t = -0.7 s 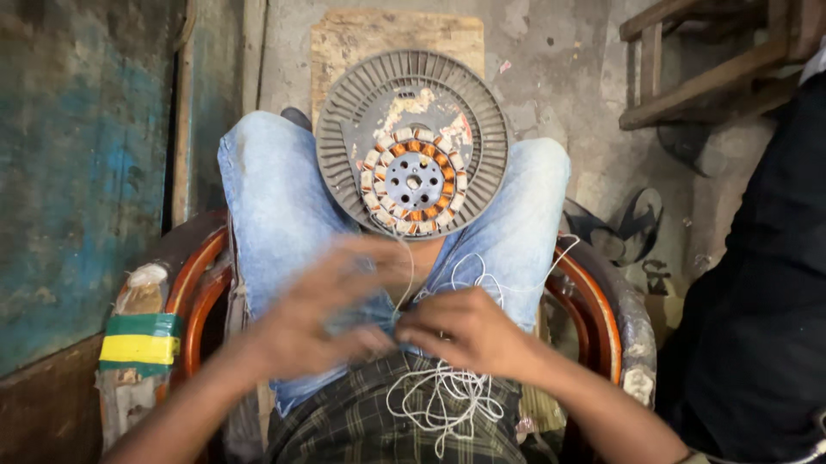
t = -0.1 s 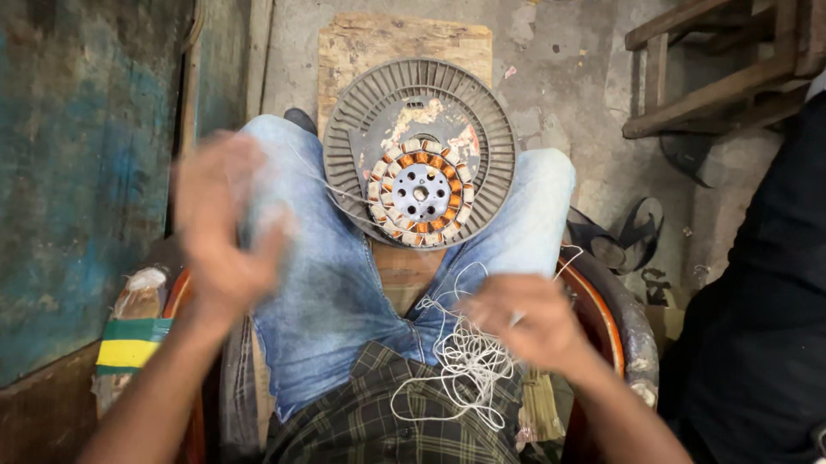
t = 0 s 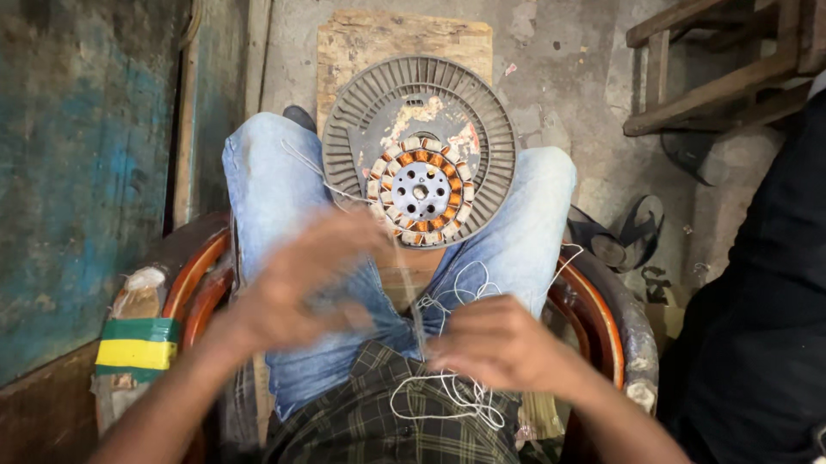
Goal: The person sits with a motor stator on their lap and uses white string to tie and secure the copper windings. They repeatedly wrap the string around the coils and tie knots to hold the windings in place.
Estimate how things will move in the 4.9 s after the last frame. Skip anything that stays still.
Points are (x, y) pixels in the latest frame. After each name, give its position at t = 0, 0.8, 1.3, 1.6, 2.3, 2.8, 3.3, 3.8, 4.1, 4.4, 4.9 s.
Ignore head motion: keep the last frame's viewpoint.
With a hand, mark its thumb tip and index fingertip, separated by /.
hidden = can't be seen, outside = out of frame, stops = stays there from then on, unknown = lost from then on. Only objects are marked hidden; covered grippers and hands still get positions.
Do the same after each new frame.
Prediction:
white string: (432, 363) (462, 336) (439, 364) (459, 325) (466, 335) (457, 312) (424, 306) (409, 335) (420, 207) (417, 343) (416, 312)
left hand: (356, 310)/(358, 243) (335, 265)/(361, 267) (400, 359)/(410, 333) (207, 161)/(208, 150) (338, 260)/(307, 195) (202, 172)/(222, 180) (271, 205)/(280, 198) (397, 338)/(405, 318) (188, 151)/(196, 153) (401, 348)/(419, 305) (373, 311)/(367, 248)
right hand: (450, 356)/(442, 343) (473, 300)/(468, 290) (440, 347)/(428, 339) (509, 248)/(509, 238) (468, 289)/(467, 275) (512, 251)/(510, 244) (449, 338)/(438, 335) (431, 343)/(424, 332) (521, 253)/(515, 242) (438, 342)/(430, 329) (443, 326)/(442, 314)

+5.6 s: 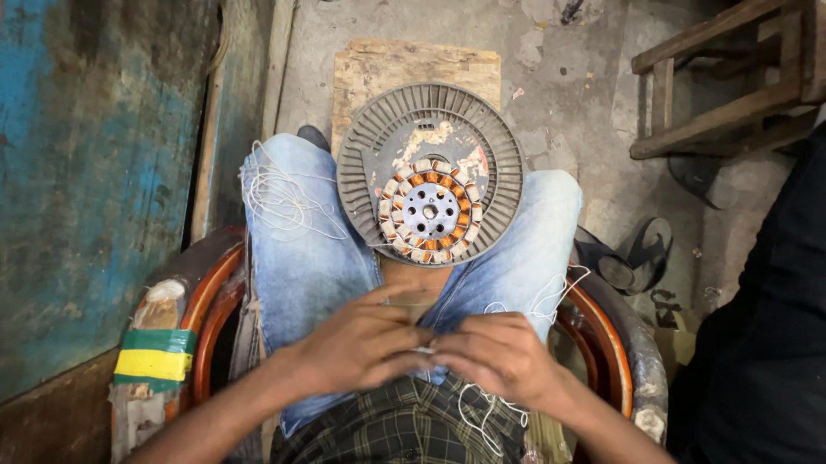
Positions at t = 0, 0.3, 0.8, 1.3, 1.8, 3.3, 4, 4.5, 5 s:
white string: (423, 351) (380, 212) (383, 233) (414, 288) (419, 342) (413, 258) (410, 265) (451, 320) (441, 310)
left hand: (423, 365)/(430, 328) (237, 187)/(231, 174) (269, 220)/(290, 221) (340, 277)/(352, 280) (408, 347)/(419, 314) (352, 274)/(367, 267) (346, 275)/(356, 259) (434, 368)/(450, 315) (416, 342)/(436, 316)
right hand: (443, 351)/(444, 336) (526, 265)/(527, 257) (516, 279)/(516, 269) (476, 306)/(475, 296) (442, 343)/(441, 333) (587, 258)/(577, 258) (571, 270)/(561, 271) (507, 355)/(498, 358) (483, 393)/(482, 391)

